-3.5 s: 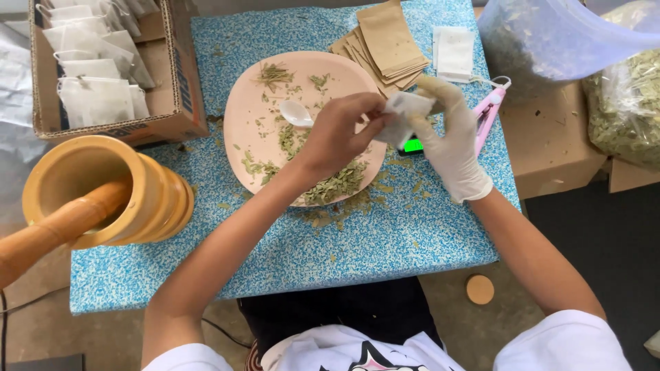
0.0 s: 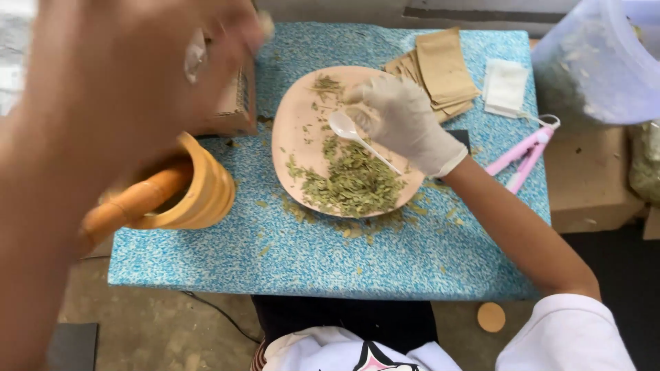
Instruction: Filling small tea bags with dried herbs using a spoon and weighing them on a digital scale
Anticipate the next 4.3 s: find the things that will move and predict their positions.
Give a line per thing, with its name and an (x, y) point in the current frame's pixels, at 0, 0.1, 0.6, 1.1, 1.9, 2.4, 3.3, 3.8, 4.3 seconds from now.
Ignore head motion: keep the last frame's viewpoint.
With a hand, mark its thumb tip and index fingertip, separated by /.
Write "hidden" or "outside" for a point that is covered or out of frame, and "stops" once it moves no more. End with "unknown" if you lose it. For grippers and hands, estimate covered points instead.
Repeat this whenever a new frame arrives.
white drawstring tea bag: hidden hidden hidden (510, 76) (509, 80) (582, 50) (389, 139) (382, 145) (401, 142)
left hand: (280, 49)/(250, 68) (318, 105)/(276, 137) (417, 144)/(429, 134) (471, 119)/(498, 85) (475, 115)/(496, 95) (471, 114)/(493, 99) (381, 139)/(378, 140) (378, 146)/(376, 148) (380, 146)/(396, 133)
right hand: (348, 105)/(350, 107) (362, 126)/(364, 124) (468, 93)/(473, 92) (525, 94)/(516, 83) (523, 83)/(523, 81) (612, 55)/(608, 48) (392, 138)/(402, 117) (386, 147)/(398, 137) (393, 142)/(394, 141)

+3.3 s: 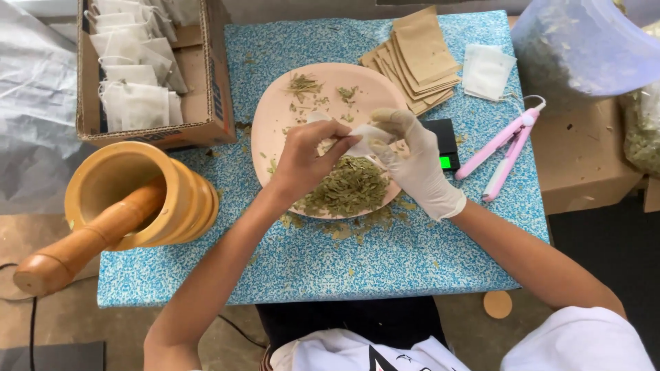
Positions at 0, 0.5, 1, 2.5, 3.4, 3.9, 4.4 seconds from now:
white plastic spoon: (321, 121) (321, 121) (321, 121) (321, 121) (340, 140) (318, 140) (362, 134)
white drawstring tea bag: (366, 140) (359, 147) (377, 143) (351, 159) (311, 110) (299, 99) (303, 105)
left hand: (358, 141)/(355, 142) (356, 148)/(353, 151) (357, 149)/(371, 135) (364, 179)/(365, 137) (325, 121)/(307, 100) (315, 112)/(290, 91) (319, 117)/(296, 94)
right hand: (370, 139)/(377, 117) (364, 148)/(375, 137) (370, 144)/(371, 143) (370, 154)/(371, 159) (356, 146)/(367, 144) (341, 125)/(331, 125) (390, 120)/(370, 123)

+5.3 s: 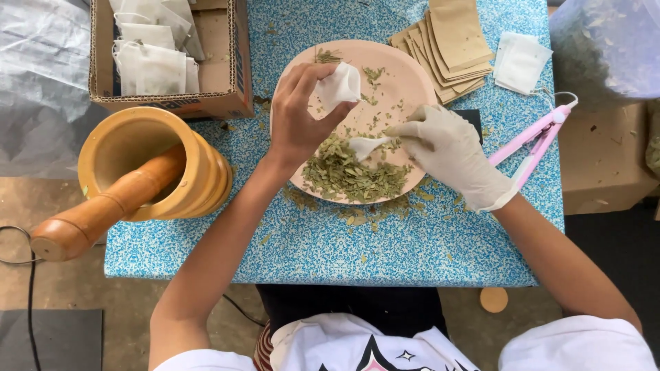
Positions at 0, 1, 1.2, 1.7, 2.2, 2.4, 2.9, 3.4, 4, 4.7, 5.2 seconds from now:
white plastic spoon: (379, 142) (422, 102) (410, 109) (429, 119) (383, 147) (386, 144) (445, 91) (391, 111) (376, 157) (387, 143) (432, 107)
white drawstring tea bag: (339, 87) (339, 85) (340, 87) (342, 89) (341, 89) (341, 90) (351, 98) (356, 101) (328, 73) (336, 79) (351, 98)
left hand: (354, 101)/(335, 72) (353, 100)/(335, 73) (354, 101)/(337, 73) (356, 103)/(339, 74) (355, 102)/(338, 75) (355, 102)/(338, 75) (363, 117)/(349, 79) (358, 118)/(348, 82) (342, 86)/(322, 60) (349, 93)/(329, 65) (360, 115)/(349, 82)
right hand: (403, 137)/(390, 132) (441, 106)/(449, 96) (433, 111)/(433, 100) (459, 117)/(446, 111) (407, 147)/(396, 141) (409, 140)/(400, 134) (482, 86)/(474, 80) (412, 110)/(403, 117) (402, 147)/(391, 146) (409, 135)/(398, 143) (462, 99)/(449, 97)

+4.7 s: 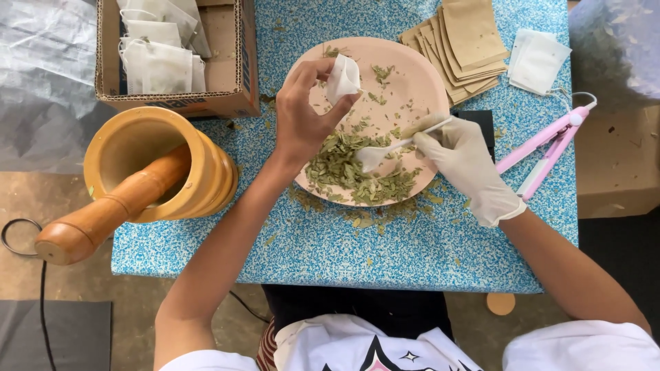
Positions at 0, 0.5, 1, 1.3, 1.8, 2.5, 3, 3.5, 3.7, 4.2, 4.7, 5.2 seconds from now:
white plastic spoon: (395, 145) (442, 109) (438, 116) (410, 142) (439, 94) (451, 117) (430, 141) (423, 129) (410, 118) (379, 143) (357, 95) (386, 111)
white drawstring tea bag: (343, 79) (358, 99) (368, 114) (371, 117) (371, 87) (400, 97) (401, 125) (380, 107) (342, 71) (323, 61) (322, 61) (326, 66)
left hand: (356, 94)/(336, 65) (367, 116)/(356, 83) (374, 131)/(372, 97) (372, 123)/(374, 99) (352, 105)/(355, 95) (366, 102)/(371, 94) (405, 153)/(400, 101) (381, 126)/(372, 87) (354, 90)/(327, 50) (332, 76)/(304, 36) (333, 77)/(299, 35) (338, 79)/(312, 41)
right hand: (417, 137)/(406, 146) (474, 101)/(460, 99) (467, 116)/(451, 118) (440, 146)/(418, 154) (471, 92)/(462, 90) (441, 115)/(429, 110) (411, 134)/(419, 132) (422, 134)/(411, 127) (432, 125)/(409, 120) (401, 144)/(395, 134) (381, 84)/(369, 89) (406, 87)/(393, 96)

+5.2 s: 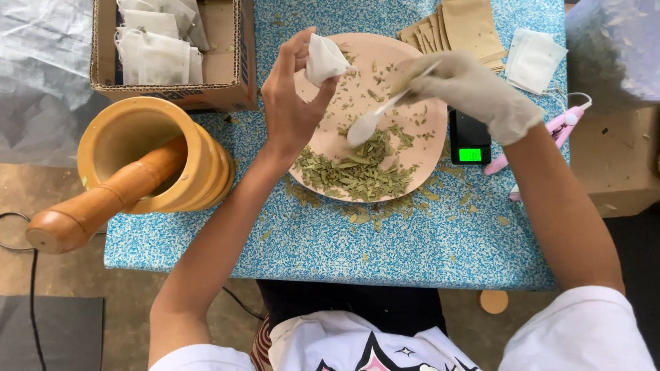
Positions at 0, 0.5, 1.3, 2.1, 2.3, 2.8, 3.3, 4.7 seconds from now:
white plastic spoon: (386, 106) (417, 123) (407, 130) (437, 111) (413, 127) (383, 158) (423, 156) (402, 95)
white drawstring tea bag: (326, 60) (348, 83) (354, 90) (370, 114) (372, 115) (330, 69) (331, 71) (328, 65)
left hand: (338, 74)/(312, 34) (356, 97)/(341, 61) (361, 107)/(350, 70) (374, 131)/(374, 94) (368, 128)/(373, 92) (338, 84)/(327, 46) (338, 84)/(325, 51) (337, 77)/(324, 44)
right hand: (406, 83)/(393, 92) (443, 106)/(431, 110) (428, 113)/(418, 115) (461, 103)/(455, 100) (431, 131)/(433, 127) (407, 140)/(399, 137) (442, 129)/(431, 133) (420, 98)/(415, 88)

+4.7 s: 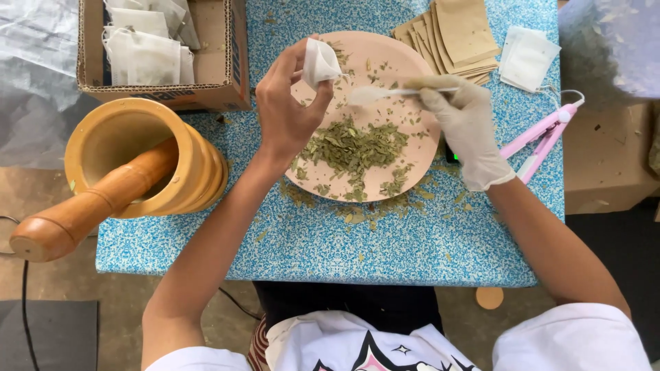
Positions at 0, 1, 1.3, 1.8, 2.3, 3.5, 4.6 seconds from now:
white plastic spoon: (395, 93) (389, 138) (419, 116) (433, 76) (401, 99) (397, 115) (383, 135)
white drawstring tea bag: (320, 63) (333, 73) (342, 83) (357, 100) (363, 101) (327, 63) (336, 69)
left hand: (329, 75)/(315, 41) (339, 90)/(324, 53) (346, 100)/(339, 67) (361, 119)/(358, 79) (360, 116)/(359, 81) (334, 82)/(320, 49) (340, 89)/(328, 53)
right hand: (413, 96)/(407, 86) (411, 115)/(399, 119) (449, 90)/(441, 95) (469, 48)/(455, 57) (394, 99)/(394, 94) (422, 93)/(414, 93) (407, 111)/(397, 114)

